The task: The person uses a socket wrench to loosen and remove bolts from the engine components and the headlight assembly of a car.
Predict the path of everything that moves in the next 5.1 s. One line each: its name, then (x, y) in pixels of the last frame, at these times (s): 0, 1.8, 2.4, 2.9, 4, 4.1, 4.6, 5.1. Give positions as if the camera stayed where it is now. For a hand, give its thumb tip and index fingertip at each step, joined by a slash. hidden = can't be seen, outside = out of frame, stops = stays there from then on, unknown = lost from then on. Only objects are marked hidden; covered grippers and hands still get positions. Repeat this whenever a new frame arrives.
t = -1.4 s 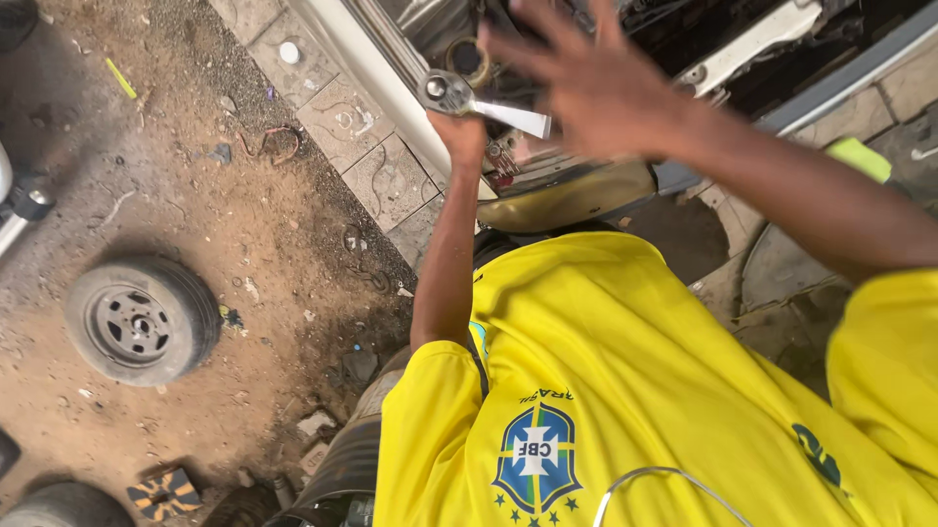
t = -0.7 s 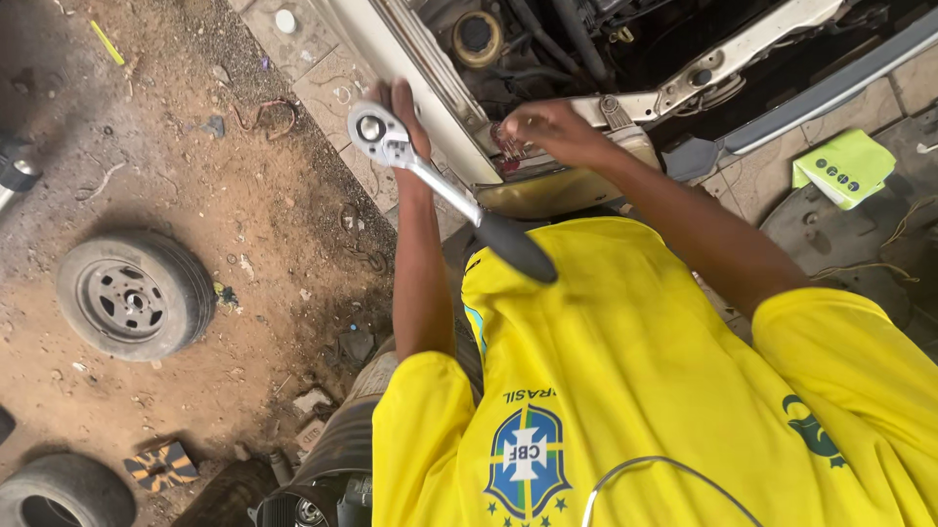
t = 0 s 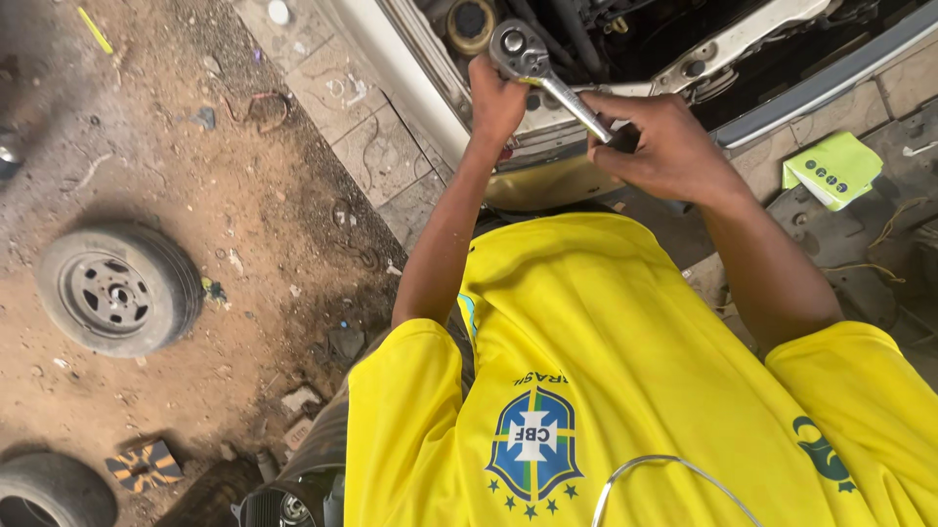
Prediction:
chrome ratchet wrench with black grip: (575, 105) (541, 81) (450, 36) (451, 142) (463, 25) (485, 17) (406, 116) (537, 45)
left hand: (530, 64)/(533, 62) (507, 76)/(495, 58) (491, 78)/(486, 64) (513, 88)/(494, 69) (515, 70)/(503, 57) (506, 66)/(498, 57) (501, 62)/(480, 39) (497, 57)/(490, 42)
right hand: (598, 153)/(572, 92) (564, 135)/(588, 110) (412, 54)/(466, 42) (467, 182)/(493, 155) (412, 29)/outside (467, 17)/outside (408, 195)/(413, 146) (522, 86)/(596, 53)

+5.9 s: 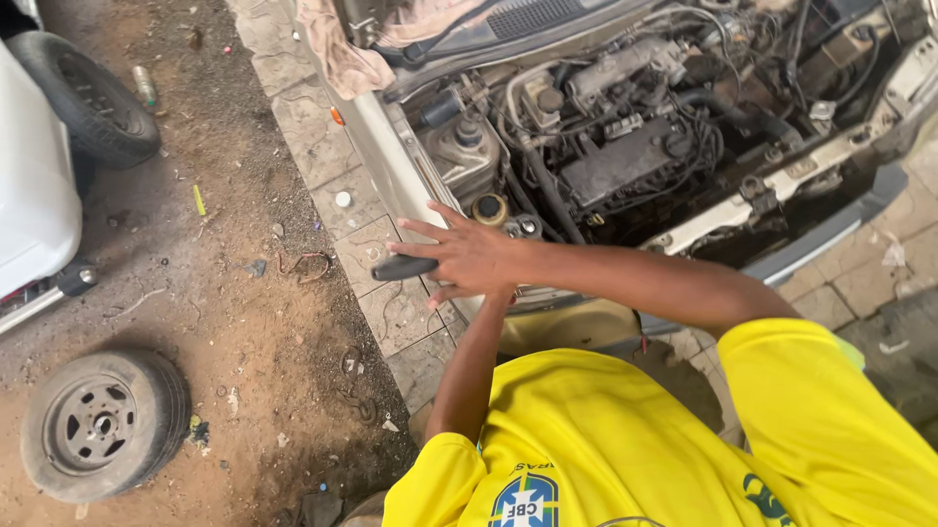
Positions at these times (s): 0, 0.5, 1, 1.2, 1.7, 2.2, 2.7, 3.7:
chrome ratchet wrench with black grip: (447, 255) (432, 251) (461, 225) (468, 203) (520, 186) (555, 203) (572, 243) (584, 222)
left hand: (523, 239)/(516, 228) (533, 244)/(528, 225) (535, 247)/(531, 232) (532, 243)/(528, 236) (536, 242)/(529, 248) (532, 240)/(525, 239) (522, 249)/(521, 248) (550, 259)/(548, 253)
right hand: (443, 309)/(462, 280) (432, 267)/(442, 259) (411, 232)/(402, 223) (416, 193)/(418, 184) (489, 145)/(504, 139) (559, 152)/(574, 150) (606, 216)/(632, 222) (614, 161)/(621, 168)

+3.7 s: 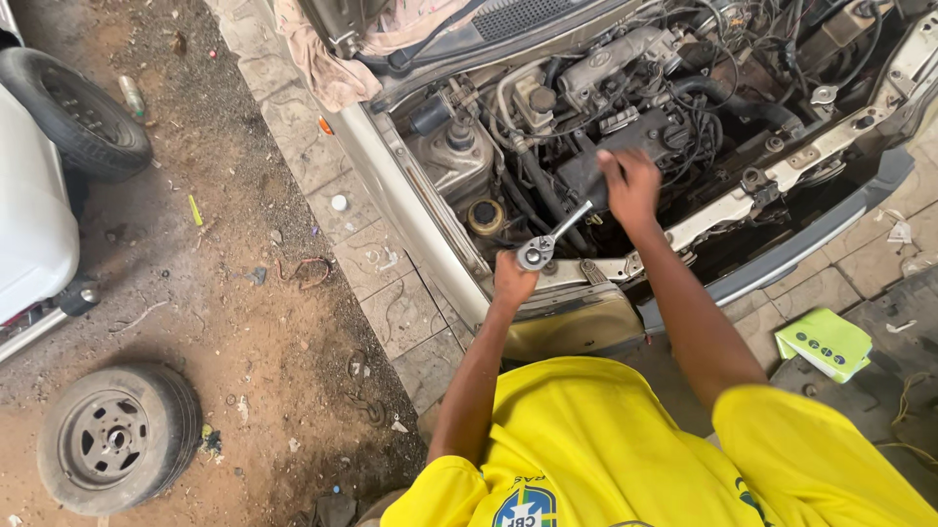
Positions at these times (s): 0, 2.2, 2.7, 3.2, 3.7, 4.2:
chrome ratchet wrench with black grip: (575, 218) (558, 200) (566, 281) (575, 235) (553, 201) (576, 220)
left hand: (542, 257)/(540, 251) (522, 238)/(512, 230) (526, 251)/(515, 248) (536, 248)/(523, 245) (536, 252)/(524, 246) (541, 257)/(538, 255)

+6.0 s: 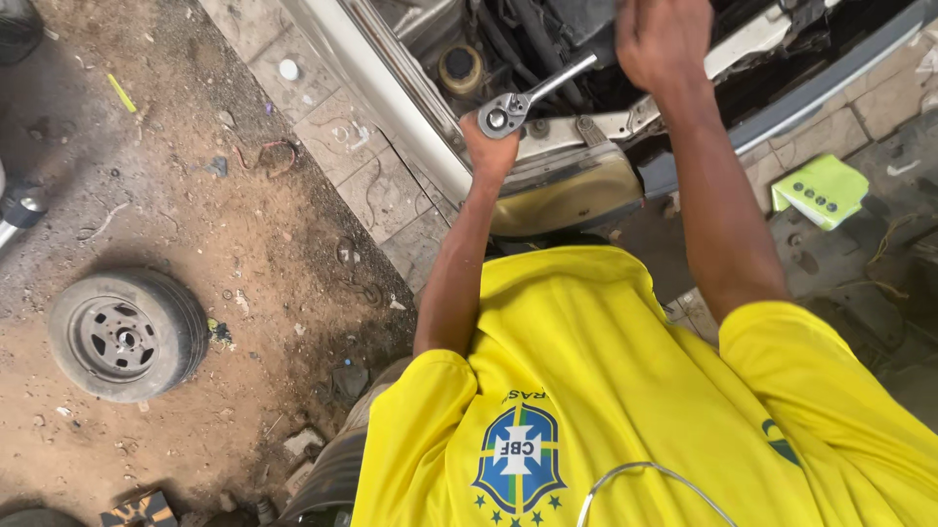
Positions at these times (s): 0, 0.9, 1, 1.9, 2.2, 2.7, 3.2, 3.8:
chrome ratchet wrench with black grip: (569, 73) (557, 54) (546, 42) (583, 115) (576, 172) (566, 72) (542, 38) (602, 160)
left hand: (514, 114)/(480, 107) (535, 127)/(523, 117) (536, 127)/(528, 120) (523, 125)/(521, 128) (522, 121)/(515, 134) (530, 133)/(521, 128) (513, 109)/(492, 77) (579, 85)/(570, 73)

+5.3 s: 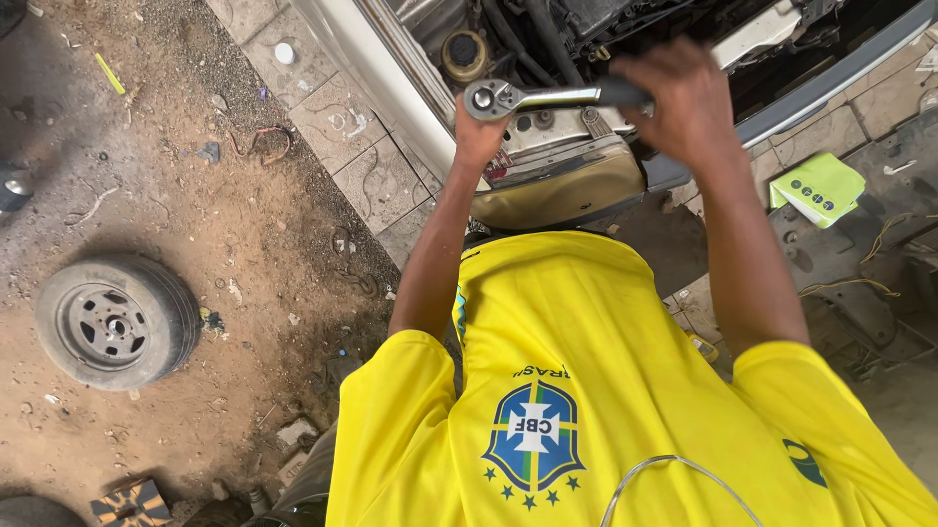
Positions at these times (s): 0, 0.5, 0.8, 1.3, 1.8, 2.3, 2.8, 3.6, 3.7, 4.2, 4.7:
chrome ratchet wrench with black grip: (569, 97) (540, 20) (534, 23) (590, 85) (551, 126) (594, 143) (593, 179) (567, 101) (538, 88) (532, 94) (563, 100)
left hand: (517, 108)/(497, 91) (517, 103)/(511, 93) (518, 106)/(504, 91) (526, 133)/(515, 114) (511, 89)/(484, 62) (549, 111)/(541, 94) (551, 143)/(544, 136) (541, 158)/(532, 155) (534, 156)/(525, 147) (540, 152)/(523, 151) (517, 135)/(508, 156)

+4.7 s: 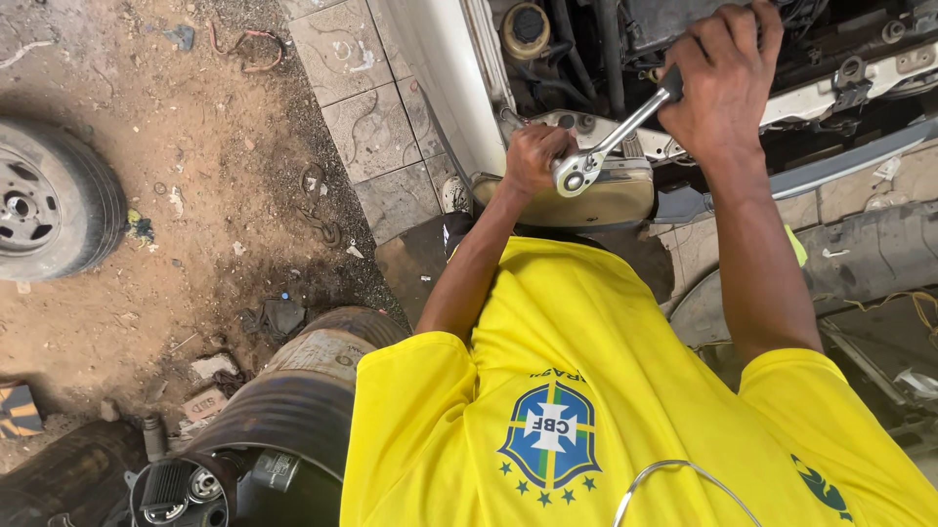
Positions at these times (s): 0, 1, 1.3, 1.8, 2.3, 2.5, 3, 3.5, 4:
chrome ratchet wrench with black grip: (639, 117) (634, 136) (634, 142) (638, 154) (629, 120) (669, 75) outside outside outside
left hand: (574, 137)/(558, 156) (569, 159)/(553, 164) (569, 158)/(553, 165) (570, 162)/(555, 161) (551, 105)/(537, 130) (565, 70)/(556, 90) outside outside outside
right hand: (687, 80)/(682, 72) (632, 144)/(702, 90) (635, 152)/(708, 105) (632, 161)/(702, 126) (620, 136)/(693, 91) (672, 94)/(730, 40) outside outside outside

